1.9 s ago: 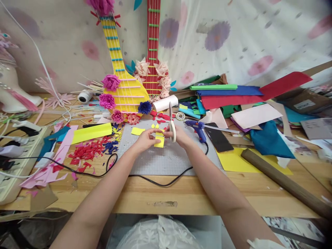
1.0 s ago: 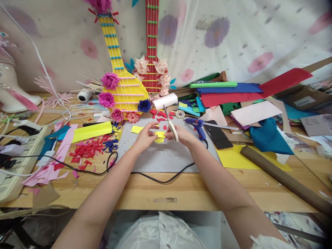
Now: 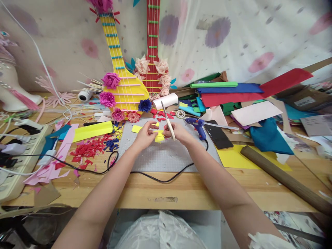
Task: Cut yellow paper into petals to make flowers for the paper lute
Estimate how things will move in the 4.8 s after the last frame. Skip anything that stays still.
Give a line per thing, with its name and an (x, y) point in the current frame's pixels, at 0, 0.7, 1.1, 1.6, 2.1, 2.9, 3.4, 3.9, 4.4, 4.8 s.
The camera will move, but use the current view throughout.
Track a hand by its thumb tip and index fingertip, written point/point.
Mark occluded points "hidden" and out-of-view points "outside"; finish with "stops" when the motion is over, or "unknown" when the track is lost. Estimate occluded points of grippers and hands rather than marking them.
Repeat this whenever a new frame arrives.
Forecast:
left hand: (158, 133)/(157, 124) (157, 133)/(157, 122) (158, 132)/(157, 121) (159, 129)/(157, 123) (161, 133)/(158, 125) (160, 130)/(157, 126) (159, 128)/(157, 123) (157, 128)/(156, 123) (161, 128)/(155, 124) (165, 134)/(162, 130)
right hand: (160, 136)/(166, 130) (160, 134)/(167, 129) (159, 134)/(166, 129) (159, 133)/(167, 127) (161, 131)/(168, 127) (163, 131)/(169, 125) (163, 128)/(169, 124) (162, 128)/(169, 124) (162, 130)/(167, 126) (162, 135)/(167, 129)

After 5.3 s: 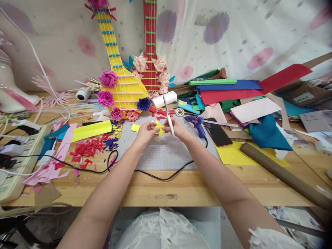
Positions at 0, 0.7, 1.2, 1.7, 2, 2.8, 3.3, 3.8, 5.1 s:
white-handled scissors: (169, 118) (175, 125) (170, 135) (168, 134) (169, 134) (169, 134) (176, 128) (176, 128) (178, 130)
small folded yellow paper: (160, 129) (151, 125) (152, 127) (152, 128) (153, 129) (153, 130) (143, 127) (133, 126) (149, 125)
left hand: (162, 129)/(157, 126) (151, 127)/(149, 125) (152, 128)/(149, 127) (152, 129)/(150, 128) (152, 130)/(151, 130) (153, 131)/(152, 130) (143, 127)/(141, 126) (135, 125)/(131, 125) (152, 129)/(148, 123)
right hand: (160, 130)/(166, 125) (167, 129)/(172, 129) (164, 140)/(172, 142) (162, 139)/(173, 141) (163, 139)/(173, 141) (164, 139)/(174, 141) (172, 132)/(178, 135) (174, 132)/(176, 127) (151, 125)/(158, 121)

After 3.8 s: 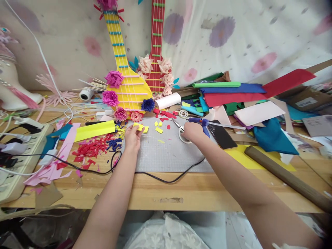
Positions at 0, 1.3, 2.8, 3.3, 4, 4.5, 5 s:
small folded yellow paper: (138, 127) (154, 126) stops
left hand: (139, 126)/(135, 125) (158, 130)/(153, 124) (156, 128)/(156, 126) (154, 129)/(156, 127) stops
right hand: (179, 133)/(180, 128) (156, 126)/(162, 123) (156, 130)/(155, 125) (156, 129)/(158, 123) stops

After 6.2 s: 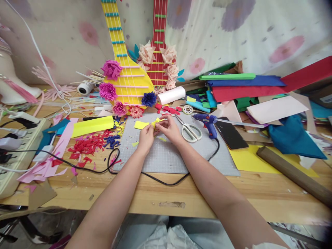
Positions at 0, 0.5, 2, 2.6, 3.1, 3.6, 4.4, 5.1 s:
small folded yellow paper: (155, 123) (156, 126) (158, 128) (158, 128) (159, 127) (162, 124) (160, 125) (160, 127)
left hand: (154, 124)/(158, 125) (154, 125)/(158, 125) (156, 129)/(158, 130) (155, 129)/(158, 131) (151, 127)/(155, 126) (159, 130)/(153, 125) (155, 122)/(153, 124) (160, 129)/(157, 124)
right hand: (156, 125)/(160, 120) (157, 126)/(161, 120) (160, 127)/(161, 121) (159, 128)/(162, 123) (161, 125)/(165, 120) (164, 123)/(169, 121) (164, 124)/(164, 123) (163, 125)/(159, 124)

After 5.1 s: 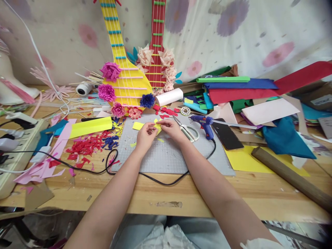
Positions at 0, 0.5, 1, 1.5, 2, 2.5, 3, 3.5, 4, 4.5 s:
left hand: (158, 130)/(155, 125) (155, 127)/(147, 123) (157, 127)/(146, 120) (159, 128)/(151, 121) (159, 129)/(150, 123) (157, 126)/(149, 123) (157, 127)/(147, 123) (155, 129)/(146, 124) (156, 130)/(147, 125) (156, 127)/(149, 123)

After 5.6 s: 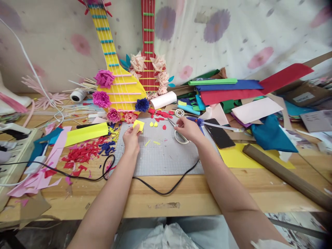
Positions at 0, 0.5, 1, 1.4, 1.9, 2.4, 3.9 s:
white-handled scissors: (178, 131) (176, 131) (142, 133) (129, 136) (126, 137) (125, 139) (124, 140)
small folded yellow paper: (139, 126) (135, 126) (122, 119) (117, 124) (115, 127) (114, 127) (112, 129)
left hand: (139, 124)/(136, 126) (135, 125)/(134, 126) (122, 119)/(122, 118) (117, 123)/(115, 123) (114, 126)/(112, 125) (113, 128)/(111, 127) (111, 129)/(111, 128)
right hand: (174, 128)/(176, 125) (179, 134)/(182, 134) (137, 140)/(145, 140) (121, 136)/(130, 144) (118, 140)/(130, 144) (118, 141)/(128, 145) (117, 147)/(130, 147)

